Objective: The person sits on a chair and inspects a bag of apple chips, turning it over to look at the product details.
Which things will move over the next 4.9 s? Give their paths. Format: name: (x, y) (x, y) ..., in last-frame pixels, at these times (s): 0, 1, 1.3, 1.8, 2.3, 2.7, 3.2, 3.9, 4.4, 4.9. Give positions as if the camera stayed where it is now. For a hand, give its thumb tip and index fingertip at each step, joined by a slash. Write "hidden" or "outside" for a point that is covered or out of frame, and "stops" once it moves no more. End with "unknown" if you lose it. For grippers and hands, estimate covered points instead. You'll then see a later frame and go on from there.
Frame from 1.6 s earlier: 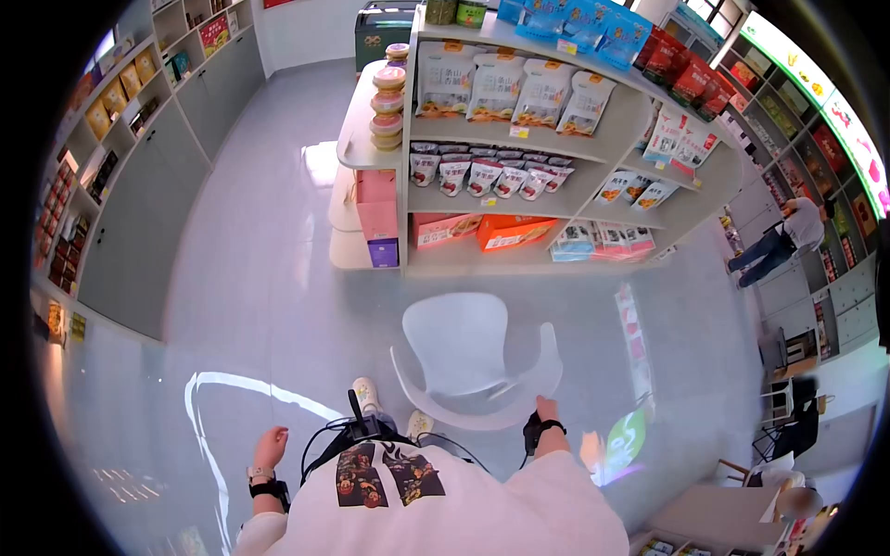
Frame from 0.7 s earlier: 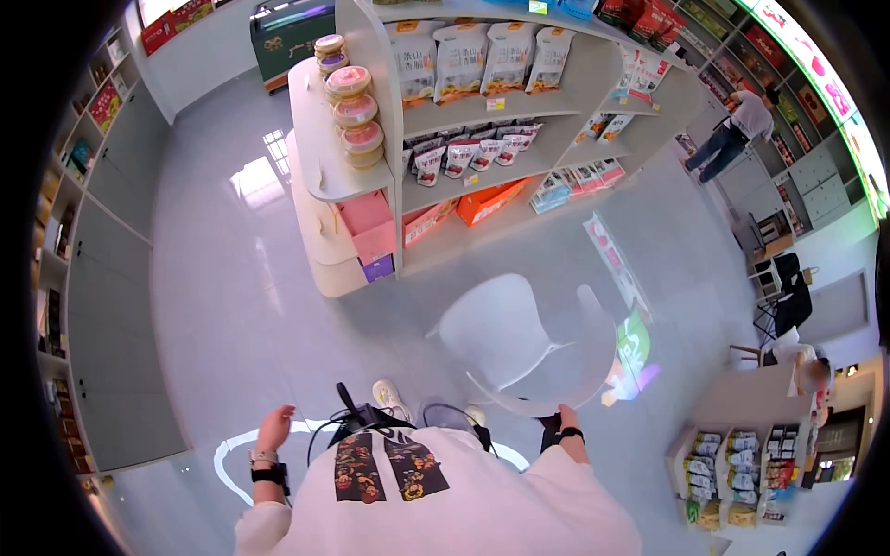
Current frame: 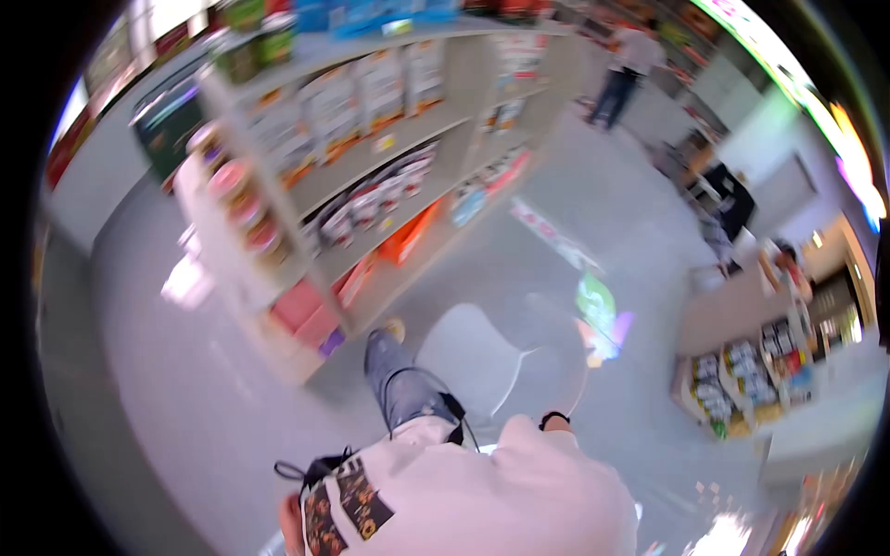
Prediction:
dark brown cloth: hidden (380, 269) (395, 290) (443, 311) (440, 323) (408, 319) (401, 286) (420, 252) (424, 260) (412, 280)
white and red apple chips bag: (363, 210) (363, 210) (363, 210) (363, 210) (363, 210) (363, 210) (363, 210) (352, 223) (396, 274) (397, 309)
left hand: (296, 497)/(297, 493) (402, 314)/(404, 317) (401, 323)/(390, 315) (434, 337)/(428, 320) (432, 344)/(429, 336) (407, 326)/(401, 315) (435, 274)/(434, 269) (346, 215)/(342, 216) (370, 283)/(372, 288) (379, 324)/(381, 324)
right hand: (540, 426)/(543, 425) (379, 269)/(379, 267) (391, 283)/(388, 284) (442, 277)/(438, 278) (445, 274)/(439, 274) (412, 303)/(405, 289) (410, 291)/(403, 285) (415, 257)/(408, 252) (411, 275)/(402, 270) (407, 295)/(397, 290)

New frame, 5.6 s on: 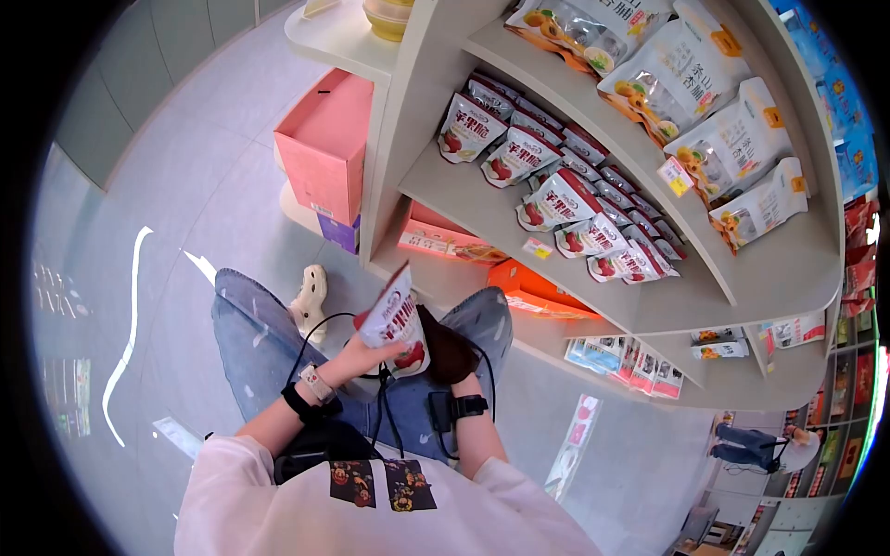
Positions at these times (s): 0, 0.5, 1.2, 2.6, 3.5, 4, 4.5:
dark brown cloth: (448, 350) (415, 334) (397, 335) (395, 341) stops
white and red apple chips bag: (396, 322) (368, 301) (355, 312) stops
left hand: (403, 349)/(402, 317) (378, 319)/(379, 315) (358, 310)/(367, 314) (352, 304)/(360, 307) stops
right hand: (420, 343)/(417, 316) (404, 339)/(400, 312) (382, 345)/(377, 321) (374, 344)/(373, 304) (376, 352)/(374, 312) (376, 349)/(378, 313) (375, 345)/(376, 312)

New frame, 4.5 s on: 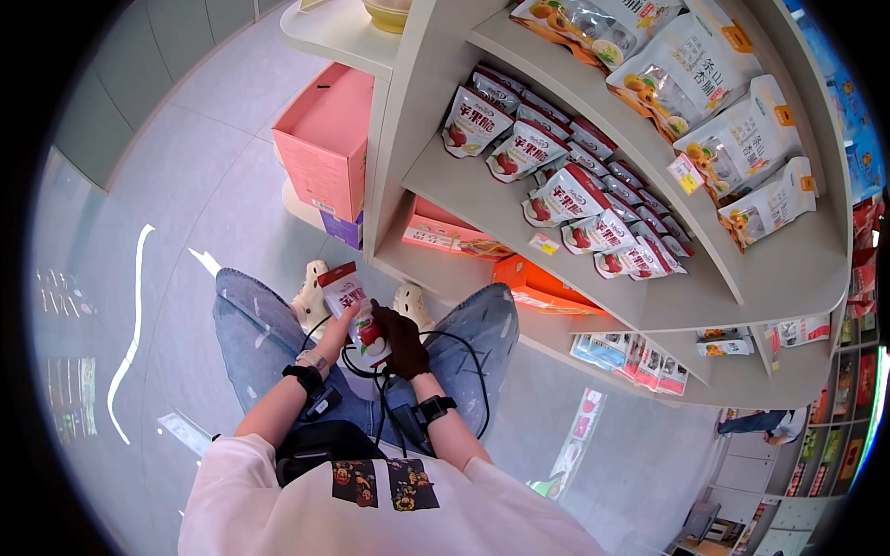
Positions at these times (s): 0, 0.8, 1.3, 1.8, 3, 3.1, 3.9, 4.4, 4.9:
dark brown cloth: (400, 342) (401, 342) (402, 342) (403, 344) (407, 341) (404, 341) (410, 338) (411, 252) (414, 236)
right hand: (378, 344)/(379, 311) (378, 355)/(380, 307) (380, 351)/(380, 308) (382, 345)/(382, 309) (387, 338)/(388, 314) (385, 339)/(381, 321) (389, 327)/(388, 321) (391, 258)/(404, 248) (413, 225)/(419, 209)

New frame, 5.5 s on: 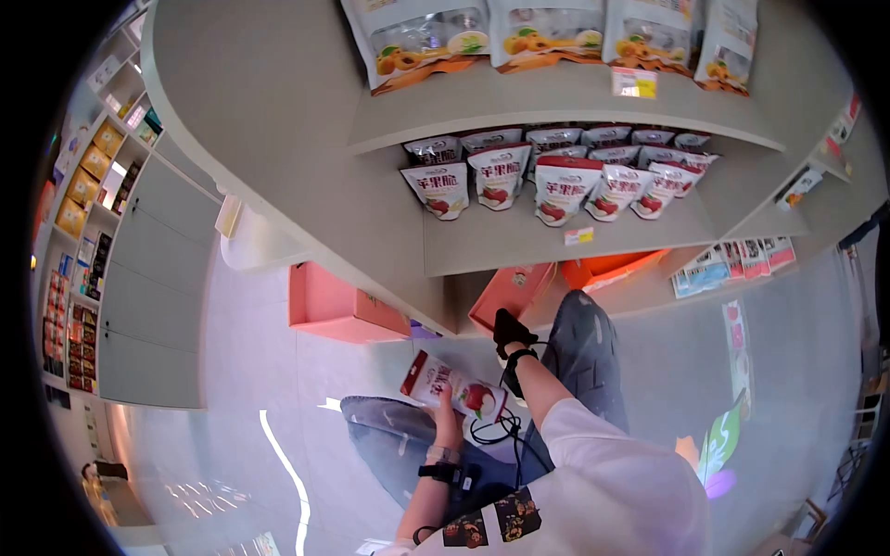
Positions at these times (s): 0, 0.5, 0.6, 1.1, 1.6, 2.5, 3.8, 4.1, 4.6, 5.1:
dark brown cloth: (510, 332) (524, 346) (524, 347) (609, 333) (545, 325) (522, 365) (508, 384) (525, 378) (513, 378) (541, 359)
white and red apple chips bag: (453, 389) (415, 386) (421, 384) (507, 324) (508, 324) (488, 357) (478, 359) (500, 373) (499, 391) (517, 411)
long pink gift box: (510, 295) (540, 300) (546, 301) (619, 340) (588, 349) (479, 375) stops
left hand: (446, 387)/(450, 379) (406, 393)/(409, 374) (410, 393)/(409, 370) (504, 334)/(504, 313) (528, 345)/(510, 327) (483, 363)/(494, 356) (467, 365)/(490, 355) (488, 371)/(504, 365) (498, 377)/(501, 362) (525, 399)/(526, 383)
right hand: (500, 319)/(500, 320) (516, 349)/(514, 334) (515, 351)/(515, 337) (592, 322)/(599, 307) (535, 369)/(533, 336) (508, 376)/(502, 342) (498, 388)/(500, 369) (504, 378)/(502, 359) (506, 378)/(498, 349) (517, 369)/(521, 346)

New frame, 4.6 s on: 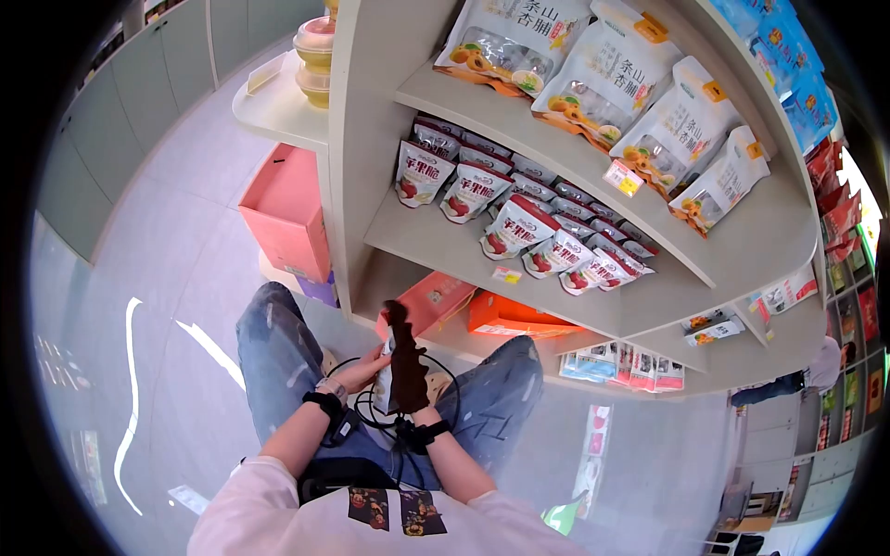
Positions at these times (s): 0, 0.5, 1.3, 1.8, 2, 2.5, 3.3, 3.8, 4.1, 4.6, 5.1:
dark brown cloth: (405, 361) (424, 366) (417, 372) (409, 378) (409, 378) (420, 374) (415, 373) (424, 375) stops
white and red apple chips bag: (385, 370) (394, 396) (393, 372) (381, 360) (383, 362) (397, 348) (379, 339) (388, 346) stops
left hand: (391, 355)/(396, 345) (408, 385)/(410, 375) (399, 365)/(399, 346) (386, 344)/(379, 337) (381, 343)/(378, 341) (386, 343)/(390, 335) (372, 333)/(383, 329) (390, 349)/(396, 343) stops
right hand: (398, 359)/(403, 329) (400, 365)/(411, 347) (405, 343)/(391, 340) (386, 404)/(392, 339) (382, 375)/(391, 338) (424, 344)/(408, 343) (385, 391)/(401, 332) (401, 369)/(410, 357) (400, 369)/(407, 354) (408, 394)/(411, 357) (402, 387)/(411, 354)

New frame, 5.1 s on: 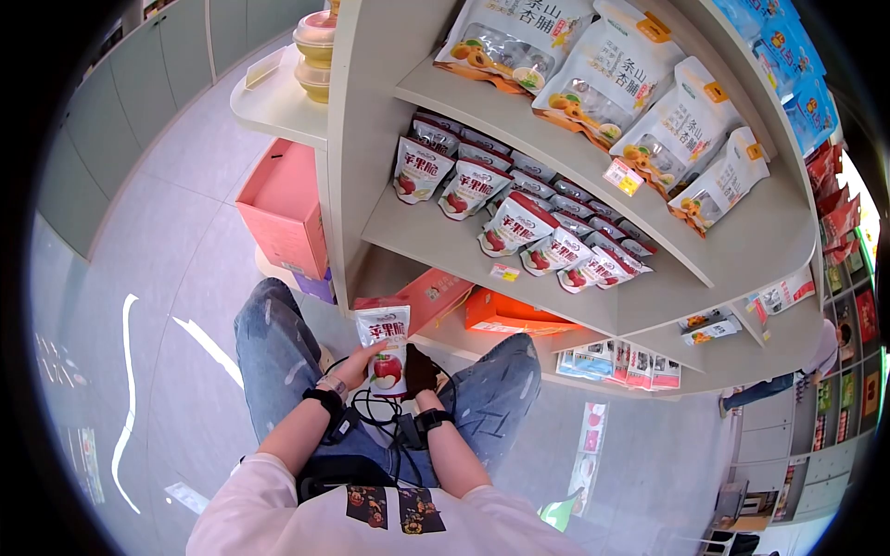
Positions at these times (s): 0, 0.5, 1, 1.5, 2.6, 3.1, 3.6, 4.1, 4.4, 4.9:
dark brown cloth: (420, 371) (420, 372) (429, 369) (449, 355) (443, 352) (442, 353) (446, 352) (453, 350) (474, 367) (440, 368)
white and red apple chips bag: (384, 345) (385, 345) (383, 340) (422, 291) stops
white and red apple chips bag: (516, 225) (516, 225) (516, 225) (516, 225) (516, 225) (516, 225) (513, 225) (477, 248) (404, 322) (377, 345)
left hand: (384, 343)/(393, 339) (384, 343)/(393, 340) (381, 339)/(387, 332) (424, 311)/(422, 298) (396, 320)/(400, 314) (537, 233)/(556, 226) (529, 218)/(536, 207) (493, 230)/(490, 231) (380, 296)/(382, 294) (345, 323)/(355, 326)
right hand: (400, 384)/(409, 351) (395, 384)/(407, 353) (409, 395)/(421, 356) (449, 346)/(460, 345) (437, 337)/(447, 339) (443, 334)/(451, 336) (448, 328)/(455, 332) (455, 332)/(468, 335) (449, 355)/(451, 332) (425, 360)/(418, 351)

